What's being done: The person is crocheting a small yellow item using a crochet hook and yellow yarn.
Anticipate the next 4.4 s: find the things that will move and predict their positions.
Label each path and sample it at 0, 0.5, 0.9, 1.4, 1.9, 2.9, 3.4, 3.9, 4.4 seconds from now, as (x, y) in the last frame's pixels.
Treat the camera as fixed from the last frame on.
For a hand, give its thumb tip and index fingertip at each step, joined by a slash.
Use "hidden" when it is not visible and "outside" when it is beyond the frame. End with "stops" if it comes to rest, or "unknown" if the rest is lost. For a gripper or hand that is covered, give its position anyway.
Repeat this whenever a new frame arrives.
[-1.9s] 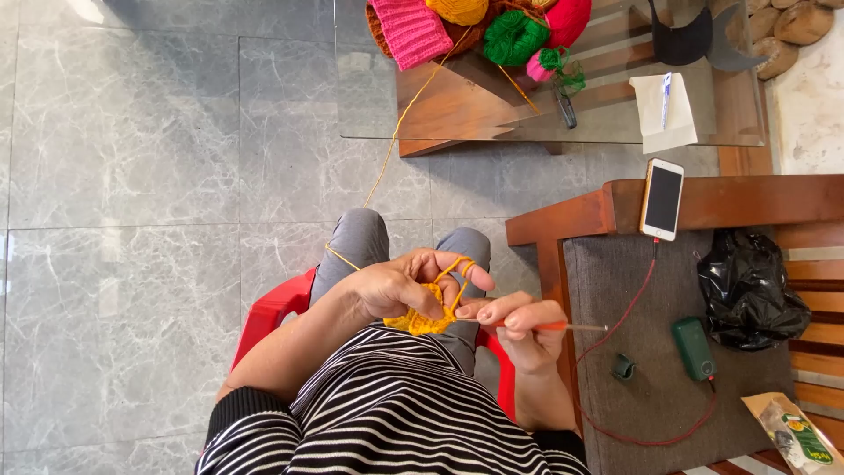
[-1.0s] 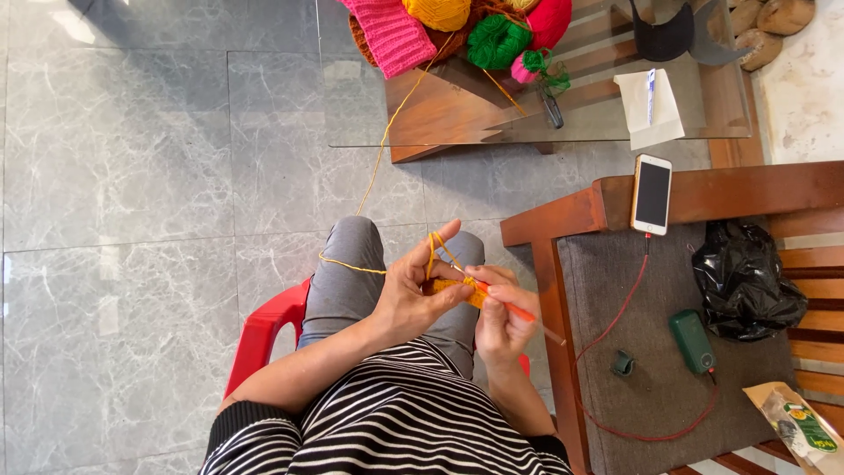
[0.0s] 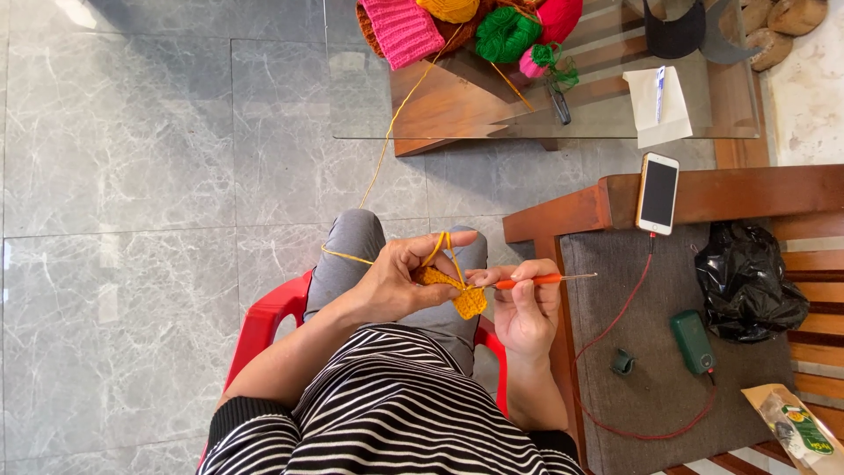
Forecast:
orange crochet hook: (530, 281) (526, 305) (487, 322) (533, 321) (510, 296) (520, 312) (528, 319) (510, 308) (494, 318)
yellow crochet piece: (459, 294) (455, 290) (451, 278) (455, 290) (462, 284) (455, 296) (446, 308) (463, 292) (461, 291)
left hand: (457, 292)/(471, 234) (456, 287)/(467, 239) (476, 290)/(467, 219) (463, 298)/(472, 227) (478, 303)/(475, 233) (462, 300)/(449, 202) (453, 307)/(468, 213) (474, 298)/(465, 212) (478, 303)/(463, 203)
right hand: (527, 283)/(521, 278) (499, 299)/(501, 294) (468, 298)/(475, 298) (515, 319)/(516, 308) (505, 294)/(504, 291) (510, 311)/(505, 303) (504, 318)/(502, 309) (495, 302)/(493, 296) (479, 311)/(479, 311)

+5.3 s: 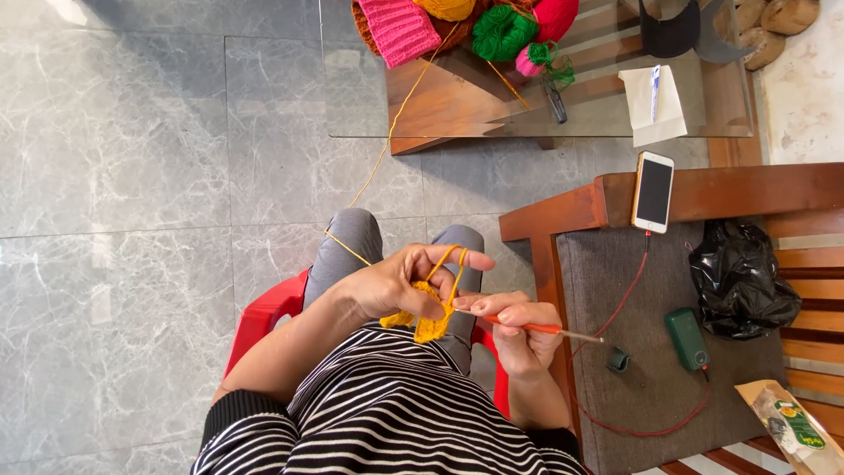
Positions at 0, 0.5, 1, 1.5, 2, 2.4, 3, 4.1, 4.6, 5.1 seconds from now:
orange crochet hook: (529, 325) (526, 305) (522, 294) (501, 311) (524, 286) (517, 310) (489, 328) (508, 302) (492, 314) (529, 325)
yellow crochet piece: (427, 317) (435, 313) (473, 292) (466, 295) (456, 301) (449, 291) (449, 275) (461, 286) (461, 285) (461, 297)
left hand: (441, 324)/(484, 263) (447, 314)/(479, 256) (478, 299)/(473, 228) (480, 306)/(482, 236) (457, 306)/(469, 237) (451, 291)/(465, 243) (465, 274)/(468, 245) (476, 295)/(479, 243) (483, 296)/(482, 230) (468, 284)/(481, 252)
right hand: (511, 328)/(505, 320) (518, 313)/(512, 305) (513, 292)/(511, 288) (496, 311)/(488, 313) (519, 288)/(511, 284) (487, 304)/(486, 298) (468, 307)/(474, 302) (499, 297)/(499, 294) (478, 301)/(480, 308) (510, 317)/(512, 310)

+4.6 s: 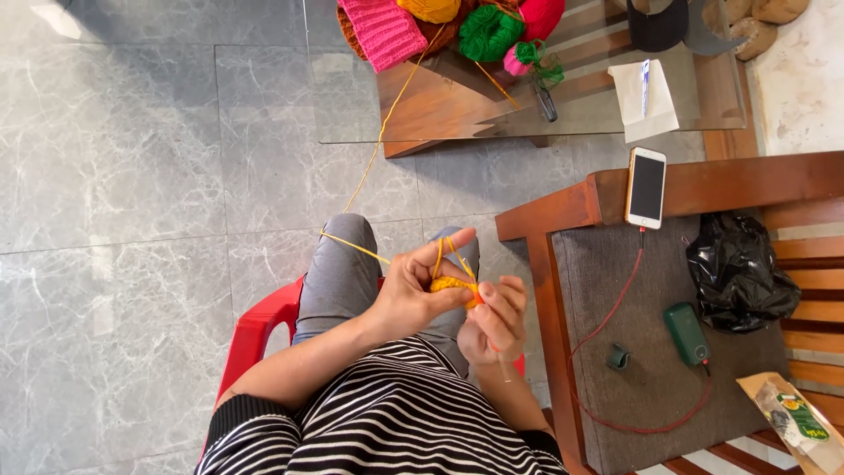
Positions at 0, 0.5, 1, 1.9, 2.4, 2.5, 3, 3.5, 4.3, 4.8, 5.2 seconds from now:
orange crochet hook: (485, 317) (522, 327) (519, 308) (509, 302) (515, 305) (511, 308) (479, 321) (522, 331) (509, 358) (520, 353) (516, 330)
yellow crochet piece: (454, 289) (452, 302) (452, 315) (466, 322) (460, 309) (456, 309) (447, 290) (456, 311) (456, 316) (427, 324) (410, 348)
left hand: (475, 299)/(473, 234) (460, 288)/(471, 255) (459, 307)/(467, 281) (434, 246)/(458, 225) (470, 343)/(467, 218) (474, 314)/(444, 203) (467, 291)/(434, 216) (462, 316)/(443, 205) (460, 313)/(446, 209) (446, 320)/(469, 234) (427, 349)/(471, 291)
right hand: (471, 305)/(473, 311) (502, 320)/(504, 313) (515, 309)/(510, 304) (511, 306)/(502, 303) (510, 308)/(504, 305) (504, 311)/(500, 309) (466, 305)/(461, 308) (505, 328)/(503, 321) (492, 354)/(497, 346) (503, 355)/(505, 344) (509, 340)/(495, 331)

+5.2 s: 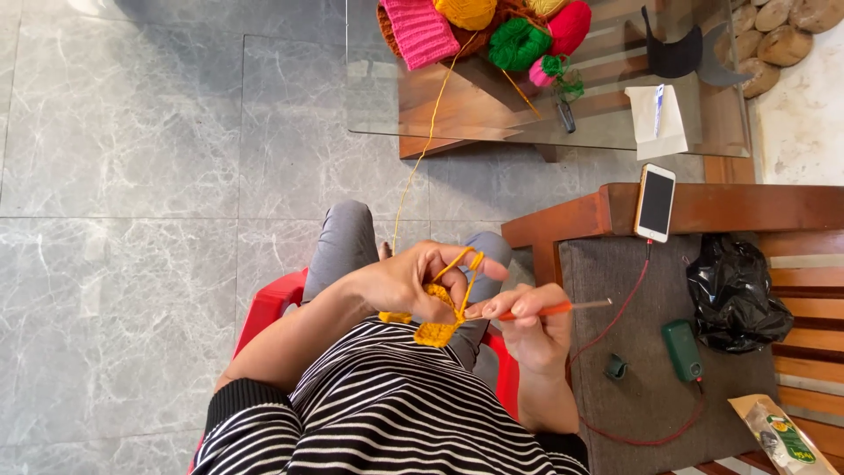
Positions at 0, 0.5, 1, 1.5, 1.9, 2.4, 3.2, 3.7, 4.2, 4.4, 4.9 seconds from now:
orange crochet hook: (538, 311) (511, 287) (525, 312) (526, 311) (520, 295) (495, 307) (516, 334) (498, 390) (524, 374) (523, 360) (523, 370)
yellow crochet piece: (435, 322) (458, 287) (489, 319) (505, 317) (491, 313) (464, 313) (464, 345) (449, 350) (460, 368) (458, 376) (451, 370)
left hand: (452, 323)/(498, 272) (476, 283)/(465, 225) (494, 306)/(498, 301) (508, 311)/(500, 317) (495, 300)/(491, 305) (466, 312)/(462, 317) (470, 355)/(469, 306) (463, 354)/(458, 301) (466, 376)/(472, 319) (459, 379)/(467, 323) (451, 367)/(462, 323)
right hand: (531, 320)/(517, 312) (503, 286)/(501, 281) (509, 306)/(506, 301) (496, 322)/(513, 302) (517, 310)/(509, 308) (483, 307)/(482, 304) (485, 330)/(485, 325) (468, 366)/(470, 365) (497, 369)/(499, 368) (498, 365)/(494, 359) (487, 370)/(490, 364)

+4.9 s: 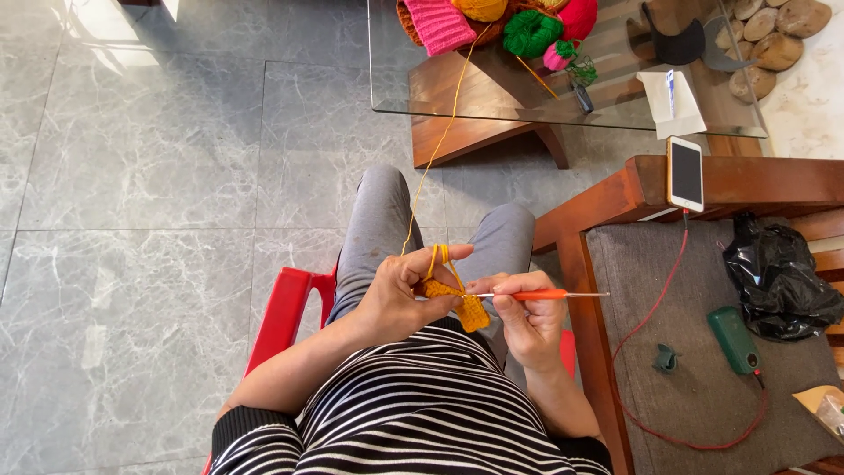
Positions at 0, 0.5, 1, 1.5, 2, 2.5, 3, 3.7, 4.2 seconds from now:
orange crochet hook: (538, 294) (522, 341) (525, 338) (532, 301) (522, 308) (476, 307) (532, 327) (515, 293) (547, 300)
yellow crochet piece: (460, 303) (464, 289) (455, 300) (473, 309) (459, 292) (446, 293) (451, 309) (462, 299) (518, 334)
left hand: (460, 301)/(468, 251) (469, 281)/(468, 270) (470, 309)/(474, 248) (476, 304)/(479, 259) (468, 289)/(463, 237) (470, 302)/(461, 236) (459, 300)/(469, 262) (472, 306)/(473, 267) (412, 279)/(404, 309)
right hand: (499, 298)/(501, 294) (481, 306)/(484, 302) (482, 320)/(486, 311) (496, 301)/(498, 298) (499, 307)/(482, 288) (467, 329)/(468, 321) (514, 326)/(508, 312) (510, 297)/(499, 292) (571, 297)/(555, 297)

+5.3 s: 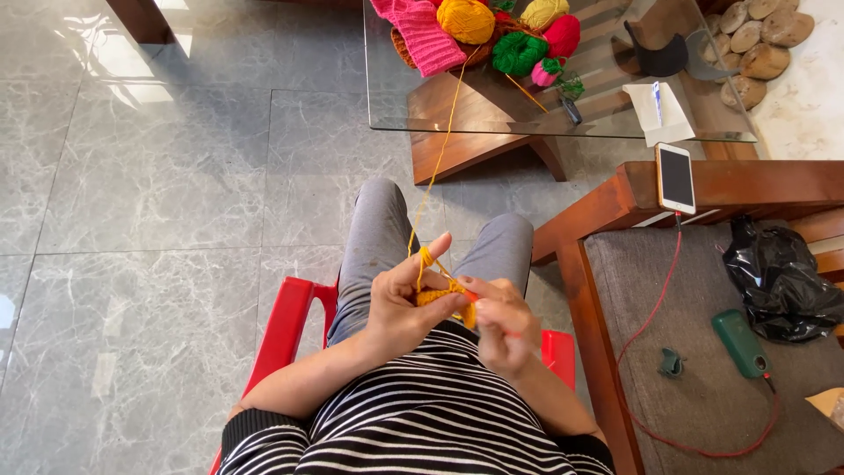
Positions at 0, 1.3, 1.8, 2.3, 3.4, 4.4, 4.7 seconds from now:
orange crochet hook: (496, 318) (516, 342) (496, 340) (495, 341) (507, 353) (508, 315) (511, 295)
yellow crochet piece: (448, 301) (437, 322) (446, 309) (449, 311) (450, 310) (454, 310) (465, 307)
left hand: (466, 301)/(446, 237) (447, 312)/(456, 264) (466, 313)/(459, 251) (465, 310)/(465, 252) (458, 310)/(462, 268) (463, 315)/(414, 221) (464, 322)/(401, 210)
right hand: (483, 318)/(478, 314) (504, 347)/(497, 337) (476, 343)/(473, 338) (475, 343)/(473, 340) (495, 349)/(490, 343) (496, 319)/(485, 310) (514, 300)/(506, 297)

